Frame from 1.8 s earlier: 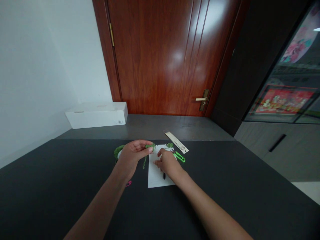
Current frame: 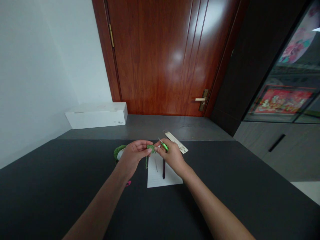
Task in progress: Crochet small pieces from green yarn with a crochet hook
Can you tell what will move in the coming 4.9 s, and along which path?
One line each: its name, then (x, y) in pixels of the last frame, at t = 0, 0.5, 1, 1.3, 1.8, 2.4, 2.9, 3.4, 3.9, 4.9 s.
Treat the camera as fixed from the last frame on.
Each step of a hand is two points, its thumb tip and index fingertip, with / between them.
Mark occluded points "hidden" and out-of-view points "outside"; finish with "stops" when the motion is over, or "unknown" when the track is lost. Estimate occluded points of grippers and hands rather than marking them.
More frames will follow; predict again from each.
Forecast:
green thread snips: (164, 145) (165, 146) (157, 150) (156, 152) (155, 151) (157, 150) (157, 151) (163, 144) (166, 143) (163, 146)
small green crocheted piece: (151, 148) (154, 152) (149, 143) (150, 141) (152, 140) (153, 140) (154, 141) (152, 141) (155, 145) (152, 146)
left hand: (153, 151)/(153, 145) (157, 154)/(156, 150) (150, 144)/(147, 144) (149, 142)/(147, 142) (150, 143)/(147, 143) (151, 144)/(149, 145) (151, 146)/(150, 146) (150, 143)/(148, 144) (148, 149)/(148, 146) (153, 147)/(153, 149)
right hand: (155, 148)/(155, 148) (157, 146)/(156, 149) (157, 138)/(149, 155) (153, 141)/(147, 156) (154, 140)/(149, 154) (156, 140)/(151, 151) (155, 141)/(154, 151) (161, 137)/(157, 146) (156, 143)/(162, 147) (152, 146)/(156, 151)

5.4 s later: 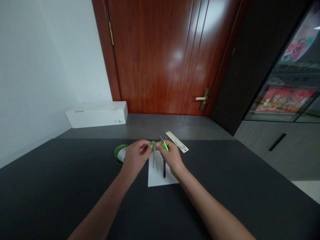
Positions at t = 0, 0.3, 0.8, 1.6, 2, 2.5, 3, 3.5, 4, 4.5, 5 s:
green thread snips: (164, 145) (163, 145) (164, 146) (158, 142) (164, 142) (164, 142) (170, 139) (167, 140) (165, 142) (175, 150) (172, 156)
small green crocheted piece: (153, 145) (151, 146) (153, 147) (149, 146) (151, 143) (151, 144) (152, 147) (150, 144) (152, 146) (146, 145) (152, 150)
left hand: (152, 147)/(153, 148) (151, 148)/(152, 150) (152, 149)/(154, 151) (144, 146)/(146, 153) (147, 142)/(147, 138) (150, 144)/(148, 138) (154, 147)/(153, 143) (151, 145)/(148, 141) (153, 148)/(150, 141) (146, 145)/(143, 141) (152, 150)/(149, 145)
right hand: (155, 143)/(156, 149) (156, 144)/(156, 149) (157, 145)/(157, 149) (153, 144)/(156, 153) (155, 142)/(159, 146) (157, 141)/(159, 148) (163, 138)/(164, 147) (157, 141)/(160, 145) (156, 143)/(157, 146) (172, 152)/(175, 150) (175, 148)/(171, 144)

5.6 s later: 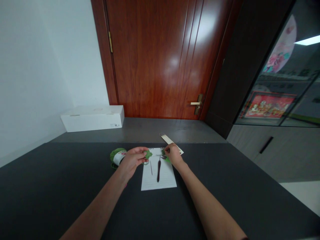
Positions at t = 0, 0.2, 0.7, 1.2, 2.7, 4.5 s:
small green crocheted piece: (148, 154) (149, 155) (150, 154) (151, 151) (156, 147) (155, 151)
small green crocheted piece: (163, 151) (164, 151) (152, 150) (151, 149) (157, 147) (156, 150)
left hand: (149, 153)/(148, 150) (150, 155)/(149, 151) (153, 152)/(150, 153) (152, 152)/(150, 151) (147, 149)/(144, 147) (123, 157)/(126, 155)
right hand: (162, 149)/(164, 146) (163, 148)/(165, 145) (153, 150)/(156, 148) (150, 151)/(152, 151) (157, 144)/(158, 142) (156, 163)/(154, 164)

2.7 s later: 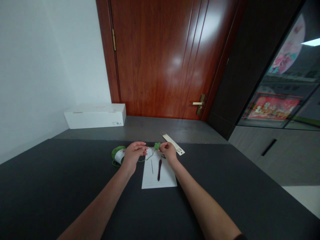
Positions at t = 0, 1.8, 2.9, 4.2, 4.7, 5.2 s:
green yarn skein: (118, 155) (120, 155) (133, 155) (122, 147) (106, 145) (103, 151)
left hand: (148, 148)/(145, 145) (125, 155)/(128, 153) (136, 154)/(139, 149) (123, 153)/(125, 146) (108, 149)/(108, 140) (154, 162)/(156, 142)
right hand: (158, 143)/(159, 141) (157, 162)/(155, 163) (150, 157)/(149, 144) (179, 134)/(184, 140) (186, 132)/(190, 137) (150, 149)/(151, 152)

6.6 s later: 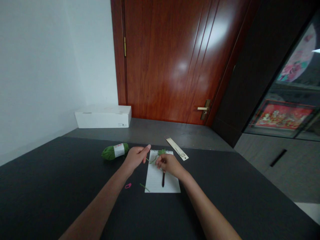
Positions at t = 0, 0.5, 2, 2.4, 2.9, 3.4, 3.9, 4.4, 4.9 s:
long cream needle packet: (178, 149) (176, 148) (139, 147) (136, 145) (141, 147) stops
thin metal needle: (157, 168) (157, 168) hidden hidden (159, 146) (157, 147) (153, 153) (156, 151) hidden
left hand: (151, 145)/(144, 161) (153, 146)/(151, 161) (146, 143)/(143, 144) (142, 141)/(138, 143) (149, 146)/(146, 145) (154, 148)/(151, 147) (156, 151)/(152, 147) stops
right hand: (157, 163)/(157, 164) (180, 156)/(183, 153) (157, 149)/(157, 156) (161, 167)/(158, 168) (161, 152)/(160, 150) (160, 153)/(159, 155) (155, 156)/(153, 158) (161, 152)/(160, 155) (158, 154)/(155, 156)

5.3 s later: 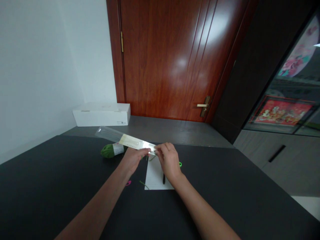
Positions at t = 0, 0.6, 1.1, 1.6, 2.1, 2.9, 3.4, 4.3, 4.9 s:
long cream needle packet: (139, 145) (144, 145) (145, 146) (143, 148) (142, 147) (135, 145) (135, 142) (151, 139) (178, 144)
left hand: (152, 150)/(148, 146) (154, 152)/(151, 149) (153, 145)/(151, 147) (143, 137)/(148, 140) (146, 141)/(152, 144) (141, 136)/(146, 143) (146, 140)/(152, 148) (147, 140)/(153, 144) (153, 161)/(157, 160)
right hand: (157, 151)/(154, 150) (155, 152)/(156, 152) (155, 151)/(157, 155) (154, 151)/(155, 154) (154, 152)/(154, 155) (148, 155)/(154, 162) (148, 154)/(152, 161) (156, 149)/(156, 152) (175, 144)/(176, 144)

